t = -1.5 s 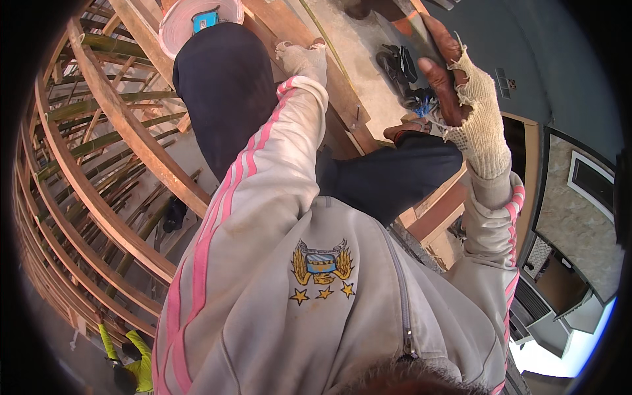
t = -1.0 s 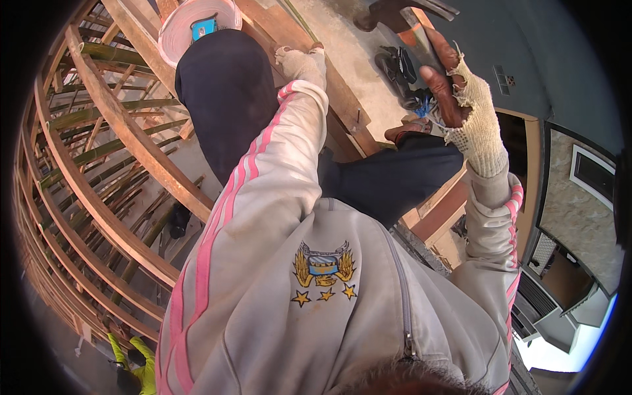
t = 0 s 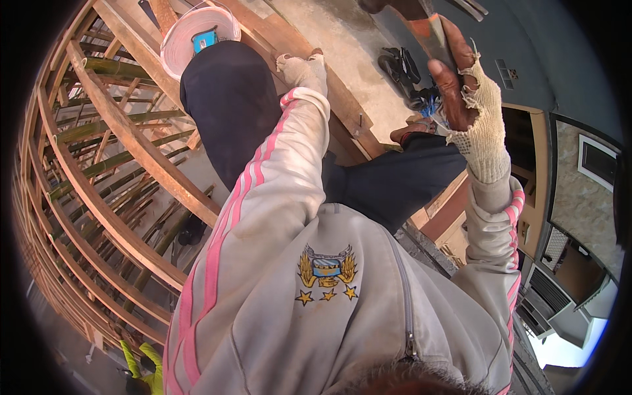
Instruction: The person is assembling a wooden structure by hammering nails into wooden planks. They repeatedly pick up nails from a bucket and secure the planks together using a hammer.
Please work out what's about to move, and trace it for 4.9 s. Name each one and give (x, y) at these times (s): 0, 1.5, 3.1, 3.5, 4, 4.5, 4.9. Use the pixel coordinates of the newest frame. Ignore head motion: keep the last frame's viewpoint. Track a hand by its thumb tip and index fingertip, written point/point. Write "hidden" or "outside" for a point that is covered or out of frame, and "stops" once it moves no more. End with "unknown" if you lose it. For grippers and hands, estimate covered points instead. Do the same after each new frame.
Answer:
claw hammer with orange and black handle: (444, 61) (410, 129) (464, 154) (442, 171) (432, 180) (406, 168) (433, 152)
short wooden plank: (312, 65) (314, 69) (310, 58) (361, 58) (390, 81) (394, 61) (399, 65)
left hand: (321, 50)/(288, 52) (323, 56)/(284, 58) (300, 31)/(268, 43) (349, 14)/(347, 21) (380, 30)/(386, 41) (386, 34)/(399, 43) (412, 63)/(399, 59)
right hand: (434, 82)/(440, 50) (398, 129)/(392, 103) (457, 138)/(458, 127) (439, 152)/(438, 144) (430, 158)/(430, 146) (413, 144)/(411, 145) (441, 134)/(436, 135)

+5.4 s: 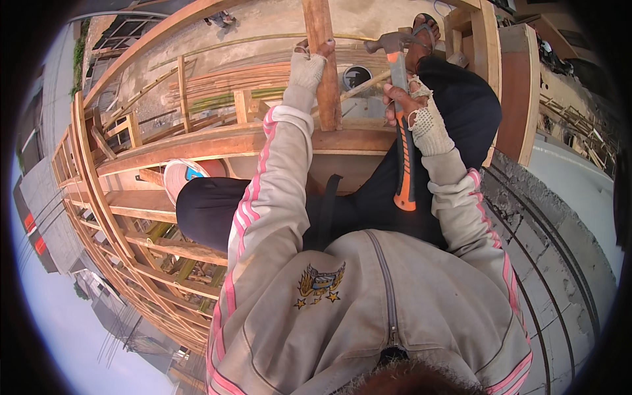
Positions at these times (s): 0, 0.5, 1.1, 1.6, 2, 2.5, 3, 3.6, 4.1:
claw hammer with orange and black handle: (401, 107) (398, 111) (402, 106) (406, 104) (408, 52) (401, 60) (393, 64) (393, 65) (388, 62)
short wooden plank: (322, 51) (330, 48) (342, 47) (351, 50) (351, 46) (355, 45) (348, 53) (350, 51) (343, 45)
left hand: (334, 44)/(318, 42) (342, 48)/(323, 43) (355, 50)/(337, 43) (362, 50)/(347, 47) (360, 49)/(344, 53) (361, 50)/(340, 55) (356, 53)/(338, 58) (357, 51)/(341, 56) (352, 45)/(339, 46)
right hand: (384, 86)/(389, 87) (383, 89)/(384, 91) (391, 81)/(394, 85) (397, 77)/(400, 81) (409, 28)/(410, 32) (397, 34)/(402, 39) (386, 37)/(391, 43) (390, 36)/(395, 41) (384, 35)/(388, 40)

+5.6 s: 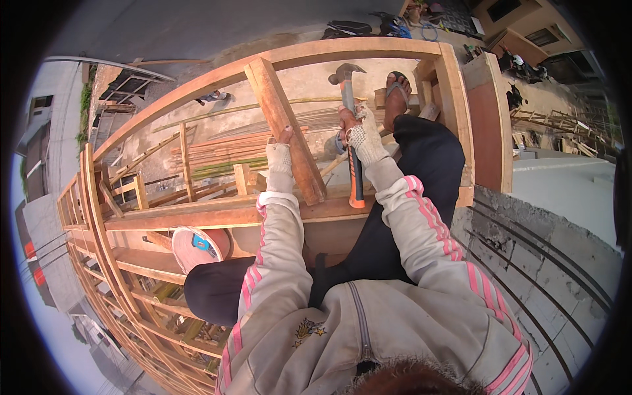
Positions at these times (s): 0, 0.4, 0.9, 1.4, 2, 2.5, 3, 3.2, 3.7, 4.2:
claw hammer with orange and black handle: (352, 128) (351, 131) (353, 130) (353, 130) (359, 130) (358, 105) (355, 110) (360, 106) (356, 112) (349, 115)
short wooden plank: (285, 128) (302, 126) (307, 125) (312, 124) (320, 122) stops
left hand: (290, 127)/(289, 131) (308, 124)/(301, 129) (313, 125)/(304, 128) (318, 124)/(309, 125) (330, 124)/(320, 126) (328, 121)/(317, 125) (324, 120)/(315, 125) stops
right hand: (338, 106)/(340, 106) (339, 109)/(340, 106) (341, 108)/(343, 103) (342, 110)/(344, 108) (349, 109)/(351, 111) (349, 87)/(353, 83) (345, 98)/(350, 83) (349, 92)/(353, 82) (342, 102)/(345, 85) (335, 111)/(338, 98)

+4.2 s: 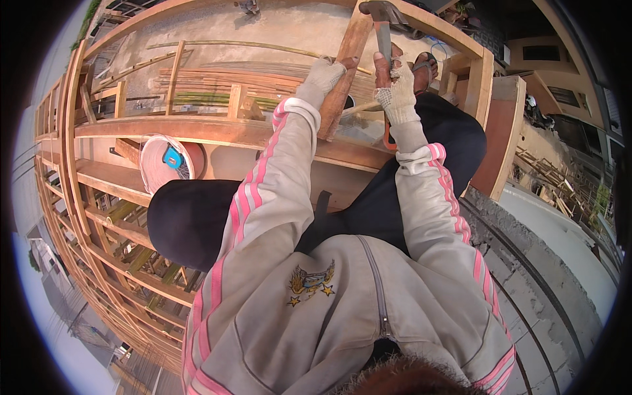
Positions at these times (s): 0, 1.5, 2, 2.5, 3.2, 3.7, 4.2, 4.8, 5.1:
claw hammer with orange and black handle: (386, 67) (381, 144) (385, 128) (385, 122) (389, 124) (387, 125) (434, 40) (393, 72) (390, 71)
left hand: (358, 61)/(340, 67) (360, 62)/(346, 65) (360, 65)/(351, 70) (358, 66)/(347, 71) (358, 67)/(346, 70) (356, 66)/(347, 74) (347, 69)/(343, 78) (341, 69)/(336, 78) (340, 69)/(332, 76)
right hand: (376, 57)/(380, 48) (371, 147)/(380, 136) (377, 131)/(380, 119) (384, 126)/(382, 117) (387, 126)/(383, 120) (386, 126)/(384, 120) (429, 50)/(424, 46) (384, 64)/(381, 71) (382, 65)/(381, 71)

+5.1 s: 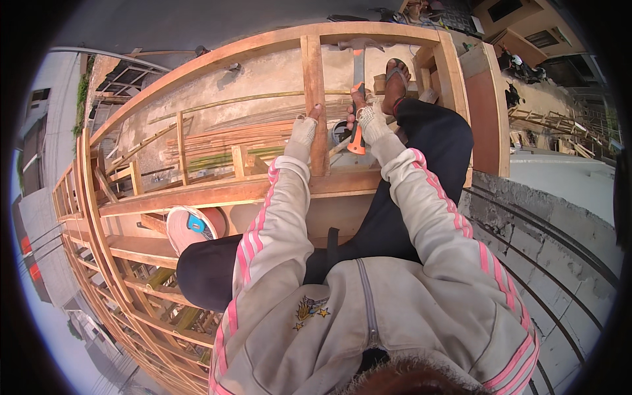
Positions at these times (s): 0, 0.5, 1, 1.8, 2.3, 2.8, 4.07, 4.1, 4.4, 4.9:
claw hammer with orange and black handle: (358, 94) (360, 102) (375, 206) (380, 198) (371, 195) (368, 199) (361, 81) (356, 72) (332, 46) (332, 67)
right hand: (349, 91)/(352, 96) (351, 103)/(356, 106) (373, 211)/(376, 204) (378, 214)/(383, 204) (376, 215)/(377, 199) (378, 217)/(377, 205) (367, 109)/(367, 96) (362, 94)/(362, 80) (336, 57)/(343, 45) (309, 74)/(326, 75)

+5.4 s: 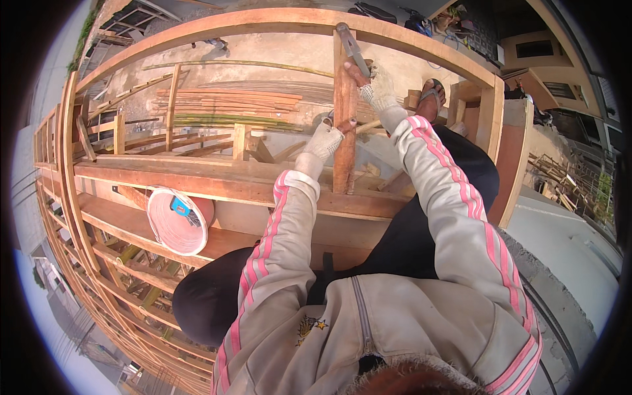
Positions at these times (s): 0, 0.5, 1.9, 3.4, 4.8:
claw hammer with orange and black handle: (363, 71) (360, 77) (386, 73) (419, 86) (378, 83)
short wooden plank: (346, 114) (340, 111) (360, 108) (394, 101) (357, 114)
left hand: (355, 123)/(340, 122) (327, 61)/(327, 68) (191, 67)/(185, 64) (207, 217)/(204, 210) (163, 149)/(170, 144)
right hand: (345, 66)/(358, 71) (342, 69)/(346, 69) (368, 62)/(367, 65) (396, 52)/(396, 59) (364, 73)/(369, 72)

